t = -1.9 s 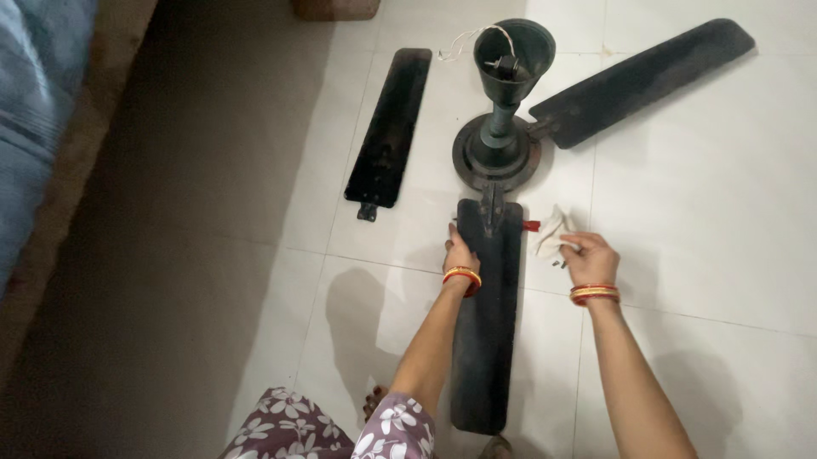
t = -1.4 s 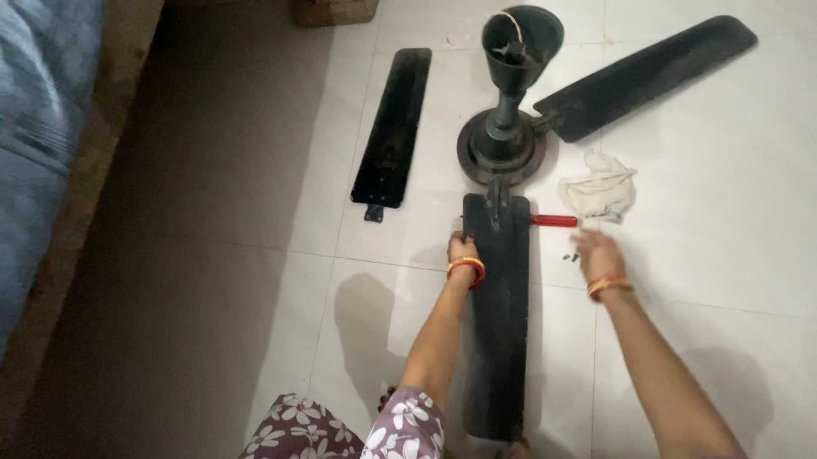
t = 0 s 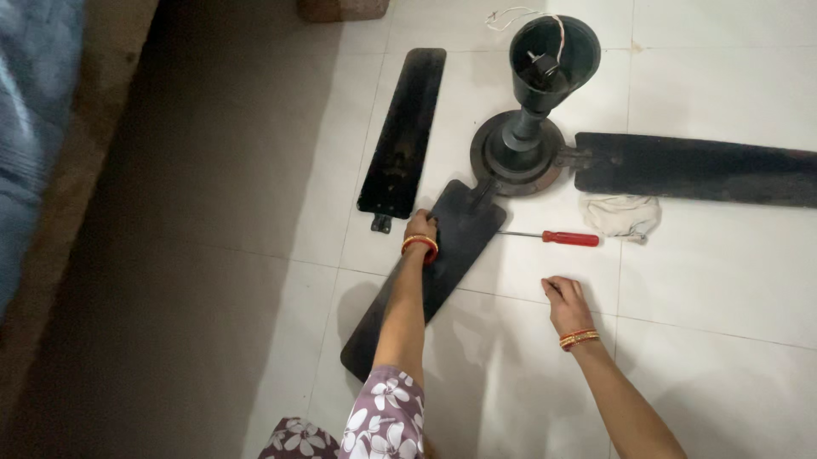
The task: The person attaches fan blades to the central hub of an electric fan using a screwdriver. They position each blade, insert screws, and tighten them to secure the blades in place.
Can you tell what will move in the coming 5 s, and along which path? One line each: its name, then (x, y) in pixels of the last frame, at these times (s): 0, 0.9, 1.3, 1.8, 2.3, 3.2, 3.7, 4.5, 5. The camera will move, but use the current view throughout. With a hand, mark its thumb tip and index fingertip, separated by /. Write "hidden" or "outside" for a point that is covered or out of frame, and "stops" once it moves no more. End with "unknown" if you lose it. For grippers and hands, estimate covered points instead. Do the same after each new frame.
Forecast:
black ceiling fan: (517, 150) (523, 154) (520, 155) (530, 158) (524, 157) (532, 183) (530, 192) (521, 200) (521, 200)
black fan blade: (403, 133) (403, 133) (403, 133) (403, 133) (403, 133) (403, 133) (403, 133) (404, 137) (377, 150)
left hand: (434, 217)/(429, 213) (473, 230)/(469, 233) (534, 242)/(530, 244) (557, 253)/(555, 251) (495, 215)/(482, 209) (498, 202)/(485, 192) (495, 220)/(482, 209) (398, 213)/(372, 202) (407, 194)/(400, 208)
right hand: (547, 293)/(542, 282) (543, 270)/(534, 277) (598, 261)/(613, 264) (571, 253)/(593, 234) (520, 236)/(561, 198) (554, 237)/(577, 220) (556, 240)/(575, 220) (414, 211)/(432, 213) (421, 206)/(430, 209)

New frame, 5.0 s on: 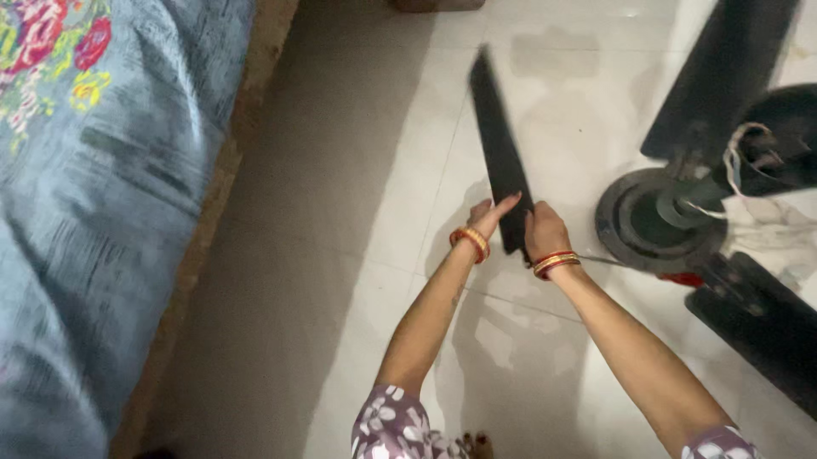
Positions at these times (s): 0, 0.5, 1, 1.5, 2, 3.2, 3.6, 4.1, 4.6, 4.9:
black fan blade: (499, 147) (504, 206) (470, 231) (478, 243) (481, 246) (467, 250) stops
left hand: (515, 197)/(494, 206) (520, 231)/(511, 220) (519, 259)/(495, 249) (570, 297)/(562, 274) (530, 259)/(526, 200) (517, 226)/(510, 215) (522, 231)/(516, 221) stops
right hand: (528, 212)/(535, 216) (578, 276)/(575, 266) (618, 258)/(614, 253) (607, 255)/(593, 246) (625, 202)/(618, 195) (608, 215)/(601, 210) (607, 218)/(600, 213) (609, 219)/(601, 216) (608, 226)/(601, 223) (611, 235)/(603, 232)

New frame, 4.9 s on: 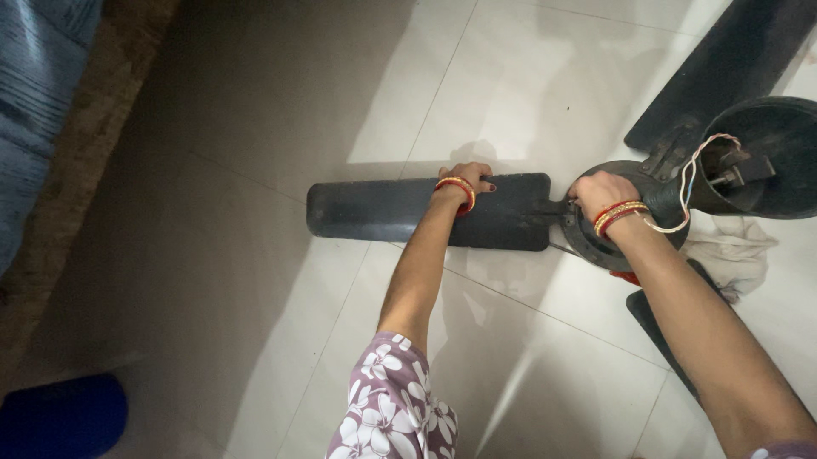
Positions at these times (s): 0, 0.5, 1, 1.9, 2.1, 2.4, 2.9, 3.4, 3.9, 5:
right hand: (579, 201)/(573, 197) (582, 200)/(579, 200) (579, 201)/(577, 201) (583, 191)/(569, 180) (573, 208)/(570, 199) (581, 219)/(565, 216) (575, 224)/(576, 223) (576, 226)/(574, 225) (573, 224)/(572, 223) (568, 222)/(570, 219)

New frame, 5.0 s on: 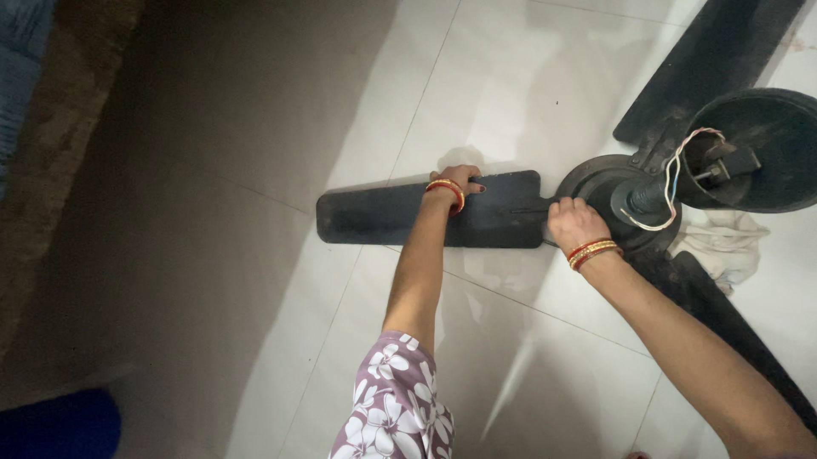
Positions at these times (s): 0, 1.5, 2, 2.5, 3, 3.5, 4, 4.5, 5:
red-handled screwdriver: hidden hidden (561, 391) outside (574, 410) (568, 399) (551, 393) (540, 393) (518, 451)
left hand: (482, 191)/(478, 177) (557, 274)/(559, 267) (520, 306)/(521, 300) (522, 291)/(528, 285) (548, 224)/(553, 211) (551, 224)/(558, 210) stops
right hand: (561, 218)/(563, 215) (573, 233)/(594, 238) (600, 270)/(616, 252) (602, 247)/(625, 210) (605, 216)/(625, 182) (605, 218)/(621, 185) (600, 217)/(619, 183) (598, 218)/(615, 182) (590, 235)/(599, 204)

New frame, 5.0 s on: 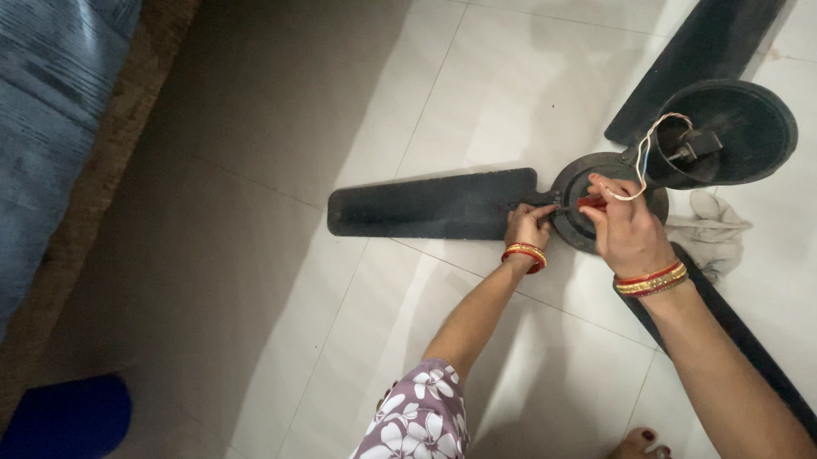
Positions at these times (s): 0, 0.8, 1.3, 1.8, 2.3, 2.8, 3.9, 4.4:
red-handled screwdriver: (583, 203) (583, 197) (577, 200) (573, 208) hidden hidden (587, 181) (586, 189)
left hand: (547, 223)/(554, 207) (544, 220)/(554, 206) (548, 213)/(555, 205) (560, 203)/(553, 201) (571, 211)/(563, 189) (578, 183)/(572, 172) (589, 199)/(595, 155) (590, 196)/(585, 142)
right hand: (587, 208)/(594, 176) (600, 198)/(599, 149) (591, 201)/(582, 156) (582, 200)/(564, 164) (570, 223)/(556, 188) (597, 212)/(584, 170) (581, 194)/(588, 166) (593, 194)/(581, 160)

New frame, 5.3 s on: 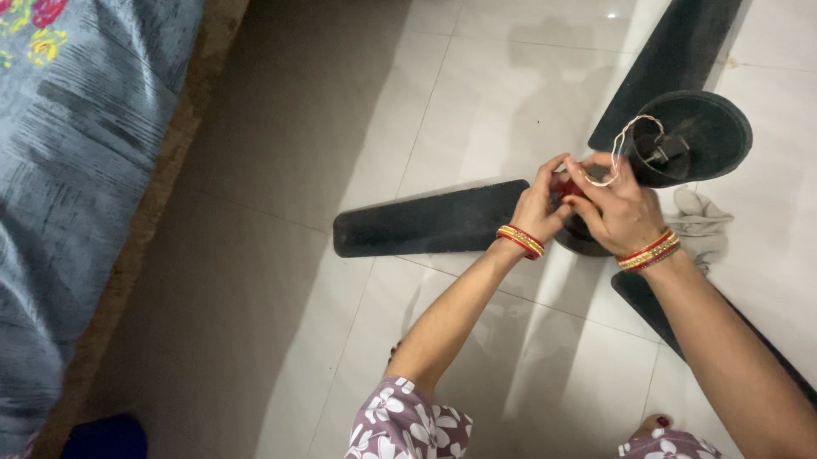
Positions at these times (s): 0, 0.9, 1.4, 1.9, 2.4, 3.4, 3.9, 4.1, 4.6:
red-handled screwdriver: (568, 190) (568, 193) (568, 196) (576, 189) (569, 183) (564, 186) (557, 180) stops
left hand: (576, 203)/(565, 153) (579, 206)/(569, 158) (577, 207)/(568, 160) (539, 217)/(538, 175) (543, 215)/(541, 203) (542, 213)/(542, 203) (541, 212)/(543, 203) (541, 212)/(545, 203) (528, 208)/(530, 192)
right hand: (575, 196)/(569, 166) (571, 200)/(571, 172) (576, 196)/(568, 171) (587, 190)/(583, 161) (584, 185)/(581, 156) (577, 190)/(568, 165) (571, 175)/(552, 148) (556, 179)/(544, 150) (566, 176)/(554, 148)

